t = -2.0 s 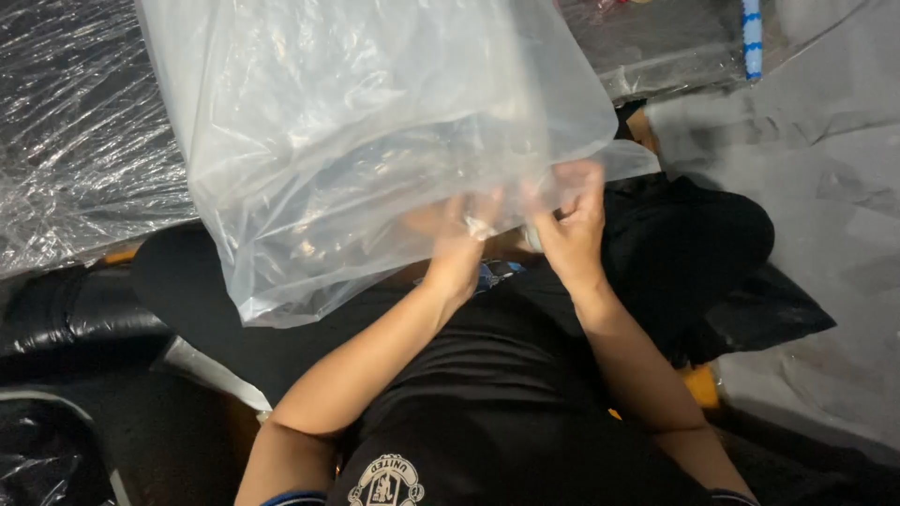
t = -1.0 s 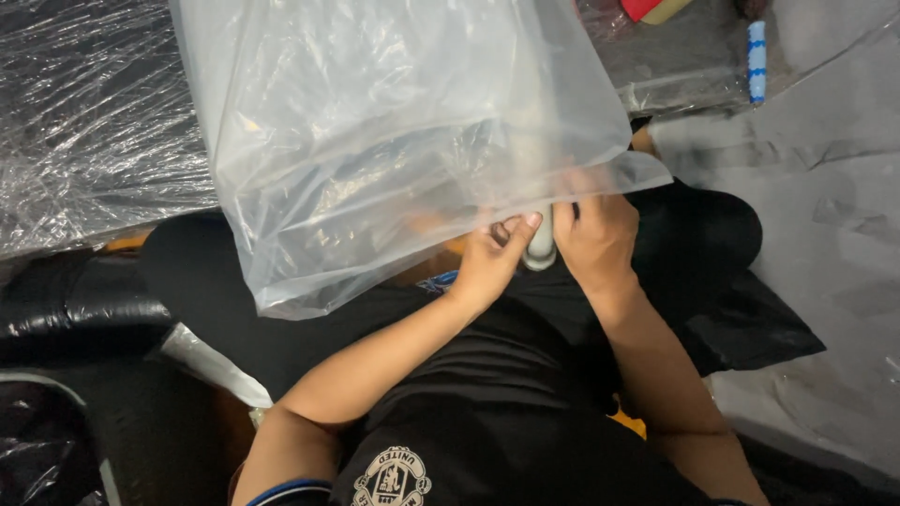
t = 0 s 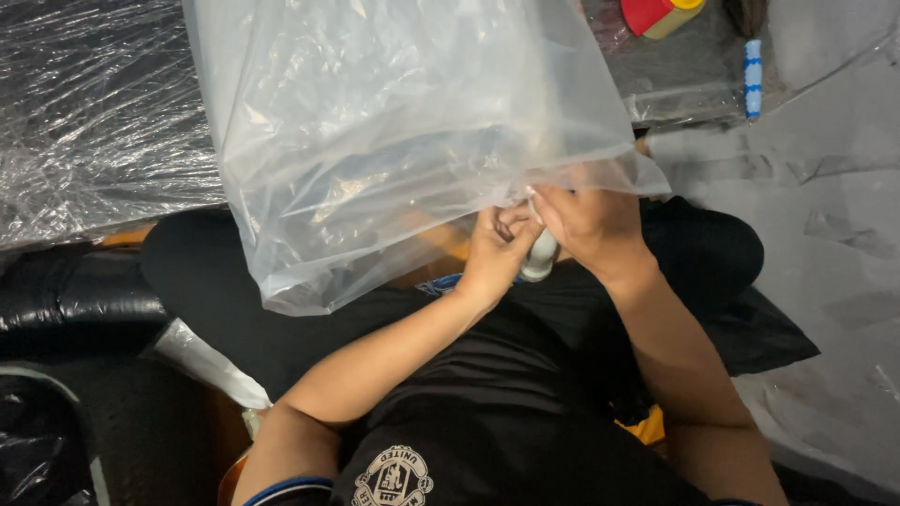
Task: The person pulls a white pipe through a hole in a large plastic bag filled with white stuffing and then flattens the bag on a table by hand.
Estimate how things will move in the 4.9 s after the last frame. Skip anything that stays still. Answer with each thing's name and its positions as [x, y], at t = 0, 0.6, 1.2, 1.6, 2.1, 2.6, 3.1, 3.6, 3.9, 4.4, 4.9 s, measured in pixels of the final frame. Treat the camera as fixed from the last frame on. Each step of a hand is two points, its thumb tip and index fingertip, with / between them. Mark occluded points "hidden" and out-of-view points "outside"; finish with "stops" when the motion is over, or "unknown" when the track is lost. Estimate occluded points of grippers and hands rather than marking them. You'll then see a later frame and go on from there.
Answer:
large clear plastic bag with white stuffing: [408, 119] [409, 117] [408, 116] [408, 113] [411, 114] [409, 113] [411, 112] [403, 109] [384, 107] [388, 111] [388, 114]
left hand: [539, 218]/[524, 212] [546, 210]/[517, 198] [533, 189]/[497, 184] [524, 192]/[498, 192] [516, 231]/[511, 252] [561, 194]/[546, 212] [537, 205]/[529, 202] [534, 205]/[547, 216] [526, 209]/[534, 196] [529, 217]/[534, 213] [532, 207]/[542, 199]
right hand: [534, 187]/[540, 165] [556, 207]/[558, 184] [528, 221]/[552, 186] [535, 215]/[563, 180] [530, 214]/[561, 190] [540, 216]/[558, 215] [682, 236]/[640, 235] [601, 129]/[630, 141] [567, 177]/[543, 143] [570, 192]/[534, 160] [528, 202]/[515, 169]

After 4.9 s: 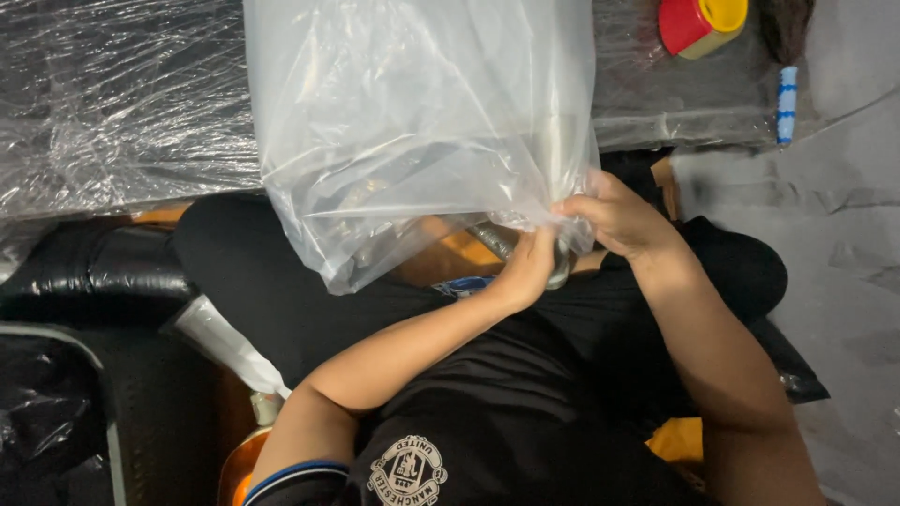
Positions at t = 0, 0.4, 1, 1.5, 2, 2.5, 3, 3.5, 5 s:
large clear plastic bag with white stuffing: [422, 112] [430, 122] [441, 124] [445, 128] [448, 129] [456, 130] [446, 131] [447, 134] [440, 121]
white pipe with hose: [558, 233] [574, 212] [573, 228] [575, 232] [583, 234] [587, 233] [581, 236] [581, 236] [539, 246]
left hand: [556, 213]/[565, 207] [532, 263]/[525, 258] [339, 286]/[342, 265] [354, 259]/[298, 249] [382, 258]/[387, 248] [291, 311]/[268, 275] [368, 254]/[365, 238] [404, 260]/[387, 253] [474, 227]/[449, 222]
right hand: [551, 209]/[541, 176] [534, 188]/[540, 160] [549, 186]/[551, 157] [539, 194]/[543, 165] [550, 190]/[566, 158] [560, 199]/[562, 161] [548, 202]/[550, 169] [552, 200]/[565, 163] [521, 247]/[518, 217]

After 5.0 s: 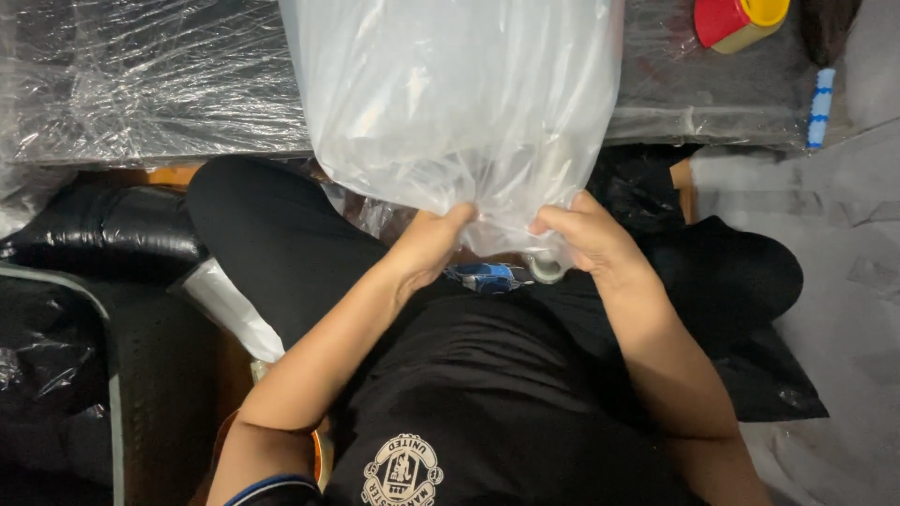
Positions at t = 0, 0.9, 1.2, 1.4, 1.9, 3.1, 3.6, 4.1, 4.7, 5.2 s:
large clear plastic bag with white stuffing: [457, 96] [455, 103] [460, 101] [458, 105] [455, 108] [456, 123] [459, 106] [453, 98] [454, 99] [455, 75]
white pipe with hose: [548, 232] [537, 231] [536, 229] [539, 227] [540, 228] [536, 235] [522, 235] [508, 238] [504, 235] [510, 227]
left hand: [484, 206]/[459, 201] [513, 208]/[494, 200] [503, 217]/[485, 212] [488, 205]/[468, 202] [488, 197]/[466, 195] [436, 240]/[449, 249] [480, 242]/[477, 248] [497, 256]/[482, 265] [451, 255]/[442, 243] [475, 216]/[463, 230]
right hand: [530, 231]/[529, 201] [492, 177]/[518, 156] [499, 206]/[522, 174] [502, 209]/[528, 170] [506, 211]/[529, 173] [498, 222]/[509, 175] [475, 234]/[486, 187] [448, 241]/[480, 182] [459, 216]/[485, 180] [479, 201]/[505, 192]

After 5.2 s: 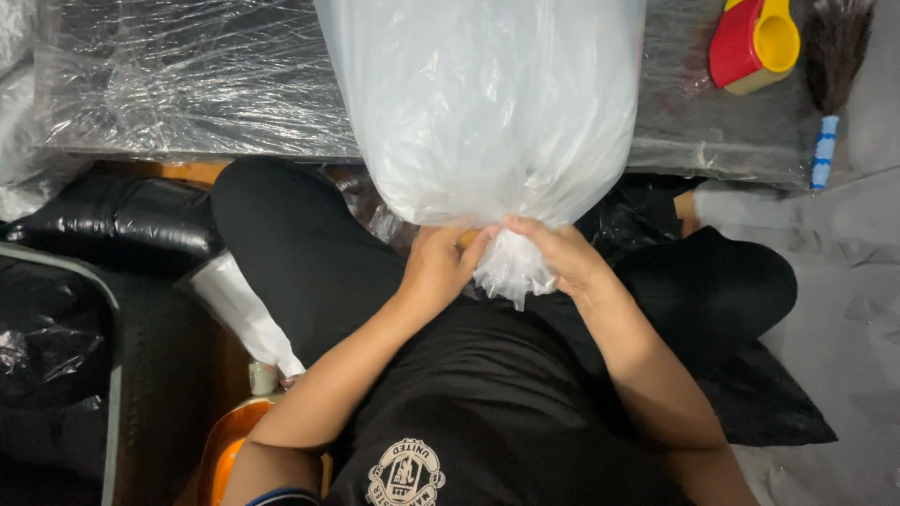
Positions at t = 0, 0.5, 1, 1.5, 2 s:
large clear plastic bag with white stuffing: [485, 98] [489, 60] [505, 57] [507, 148] [601, 198]
white pipe with hose: [526, 246] [538, 240] [518, 245] [559, 241] [579, 237]
left hand: [494, 233]/[480, 246] [491, 194]/[486, 196] [449, 211]/[454, 201] [119, 382]/[101, 365] outside
right hand: [500, 219]/[521, 212] [483, 215]/[501, 178] [507, 196]/[510, 196] [547, 192]/[554, 203] [569, 162]/[586, 181]

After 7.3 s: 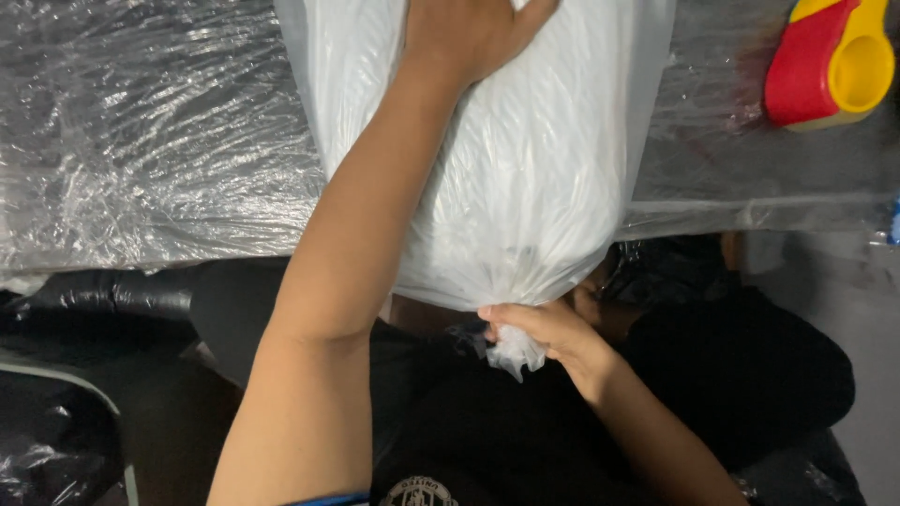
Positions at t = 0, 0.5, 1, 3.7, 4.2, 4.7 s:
large clear plastic bag with white stuffing: [485, 119] [478, 85] [475, 63] [479, 82] [475, 79] [480, 69]
right hand: [482, 314]/[492, 317] [479, 312]/[494, 328] [476, 312]/[503, 334] [482, 312]/[505, 329] stops

